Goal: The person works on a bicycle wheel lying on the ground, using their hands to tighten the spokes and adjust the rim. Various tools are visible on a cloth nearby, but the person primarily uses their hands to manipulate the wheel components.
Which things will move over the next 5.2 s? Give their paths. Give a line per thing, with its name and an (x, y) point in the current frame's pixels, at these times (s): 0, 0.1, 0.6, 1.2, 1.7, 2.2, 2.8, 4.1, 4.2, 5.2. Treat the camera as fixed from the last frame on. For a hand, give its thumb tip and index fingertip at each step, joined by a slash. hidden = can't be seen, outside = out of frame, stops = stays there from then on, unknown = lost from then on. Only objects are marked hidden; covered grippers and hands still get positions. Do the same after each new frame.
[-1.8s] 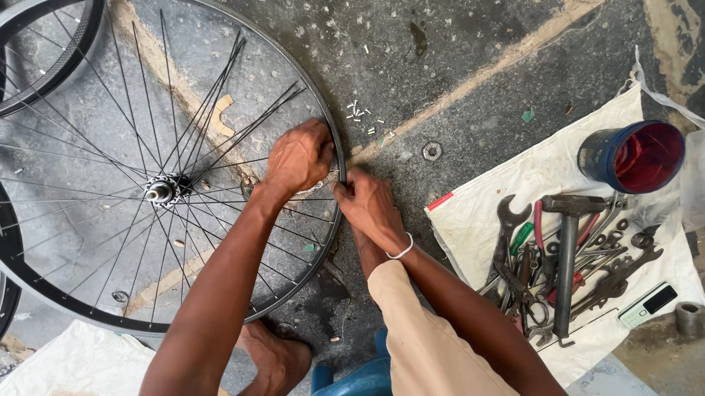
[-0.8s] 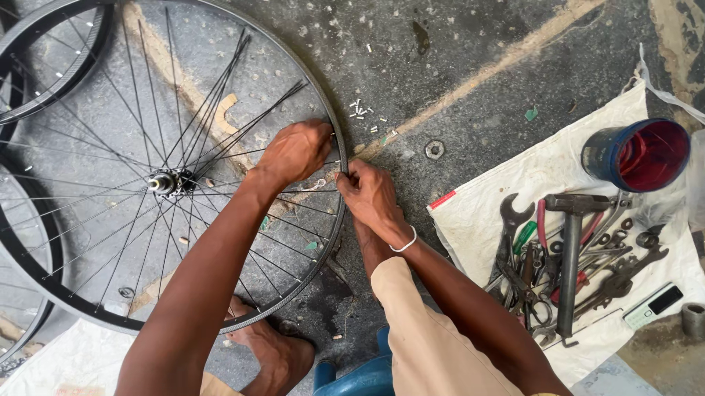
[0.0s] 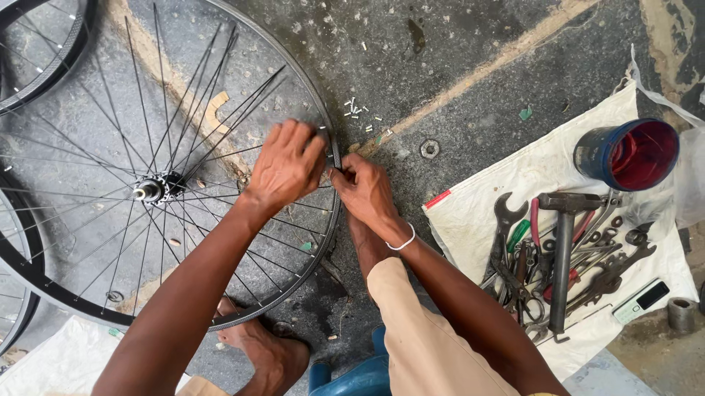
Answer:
left hand: (321, 153)/(317, 143) (325, 163)/(318, 156) (323, 156)/(321, 154) (324, 146)/(322, 142) (324, 146)/(323, 137) (325, 145)/(323, 136) (327, 142)/(324, 142) (322, 146)/(324, 138) (322, 146)/(323, 138) (314, 116)/(313, 115)
right hand: (333, 172)/(345, 172) (333, 172)/(343, 168) (336, 173)/(343, 168) (336, 164)/(342, 159) (338, 160)/(344, 156) (337, 161)/(343, 156) (336, 160)/(343, 156) (339, 160)/(344, 156) (340, 161)/(344, 155) (336, 164)/(341, 162)

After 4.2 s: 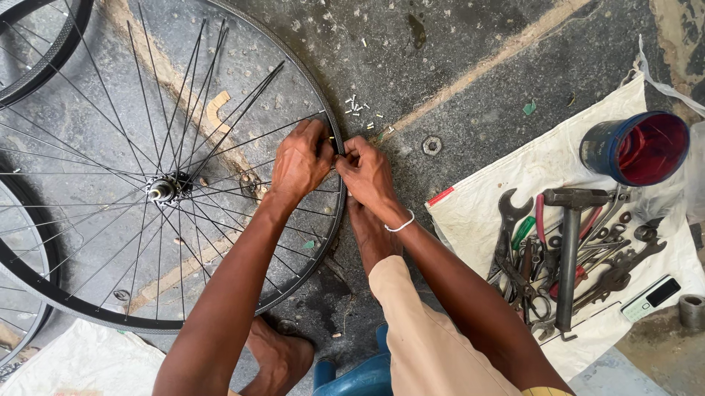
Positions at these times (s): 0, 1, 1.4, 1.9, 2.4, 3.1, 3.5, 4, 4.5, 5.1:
left hand: (322, 145)/(323, 137) (314, 115)/(313, 114) (318, 133)/(319, 133) (325, 143)/(319, 149) (323, 141)/(314, 143) (314, 132)/(317, 144) (318, 133)/(310, 139) (329, 130)/(321, 129) (317, 143)/(319, 138) (314, 145)/(317, 140)
right hand: (340, 160)/(345, 154) (336, 163)/(342, 161) (340, 177)/(347, 174) (338, 186)/(346, 184) (336, 183)/(346, 179) (338, 178)/(348, 176) (336, 173)/(345, 171) (339, 181)/(346, 176) stops

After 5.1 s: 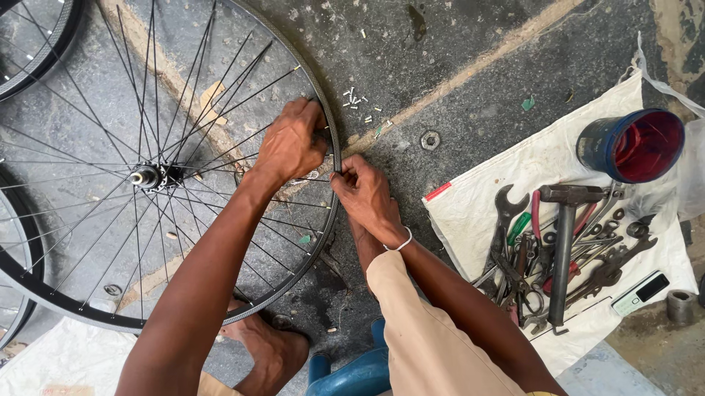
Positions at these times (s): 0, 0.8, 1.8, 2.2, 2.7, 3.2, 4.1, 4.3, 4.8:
left hand: (311, 139)/(314, 133) (313, 135)/(314, 130) (315, 129)/(316, 121) (325, 154)/(323, 154) (319, 147)/(318, 142) (319, 145)/(316, 139) (319, 149)/(317, 135) (318, 145)/(319, 139) (322, 140)/(322, 130)
right hand: (333, 176)/(341, 174) (332, 178)/(340, 176) (335, 177)/(342, 176) (334, 173)/(343, 170) (334, 159)/(341, 157) (333, 157)/(341, 154) (336, 159)/(343, 155) (335, 157)/(341, 153) (338, 153)/(343, 151)

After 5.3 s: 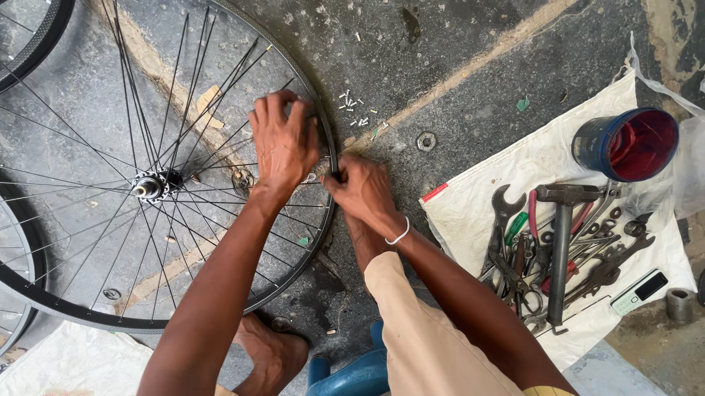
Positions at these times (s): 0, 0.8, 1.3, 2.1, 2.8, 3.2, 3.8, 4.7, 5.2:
left hand: (311, 123)/(308, 114) (318, 147)/(317, 140) (310, 147)/(313, 143) (312, 145)/(315, 140) (317, 144)/(323, 139) (314, 132)/(317, 125) (317, 158)/(320, 155) (312, 145)/(315, 140) (314, 145)/(317, 141)
right hand: (330, 175)/(342, 172) (333, 167)/(341, 163) (331, 162)/(337, 155) (332, 159)/(339, 154) (333, 159)/(339, 156) (330, 162)/(339, 160) (333, 180)/(338, 180) (327, 165)/(336, 165) (329, 165)/(338, 165)

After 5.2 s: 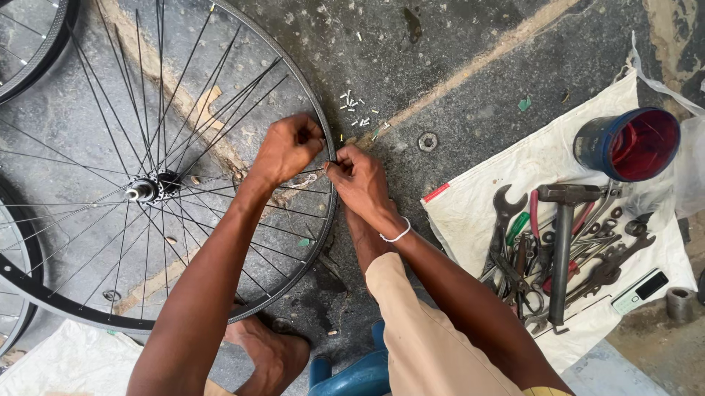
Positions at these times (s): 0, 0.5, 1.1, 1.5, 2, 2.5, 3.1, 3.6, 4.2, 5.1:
right hand: (329, 165)/(337, 165) (329, 164)/(336, 163) (326, 161)/(335, 161) (349, 146)/(353, 140) (351, 144)/(354, 145) (332, 172)/(341, 174) stops

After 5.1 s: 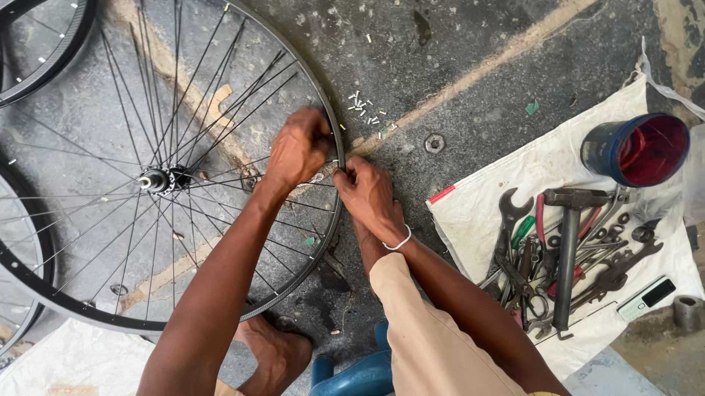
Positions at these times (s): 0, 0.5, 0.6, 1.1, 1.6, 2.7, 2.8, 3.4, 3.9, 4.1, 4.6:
left hand: (318, 139)/(320, 131) (321, 139)/(327, 139) (324, 138)/(330, 141) (320, 141)/(326, 142) (318, 142)/(321, 137) (320, 142)/(321, 133) (318, 138)/(322, 134) (326, 136)/(329, 140) (325, 136)/(328, 139) (323, 140)/(322, 133) (321, 141)/(323, 136)

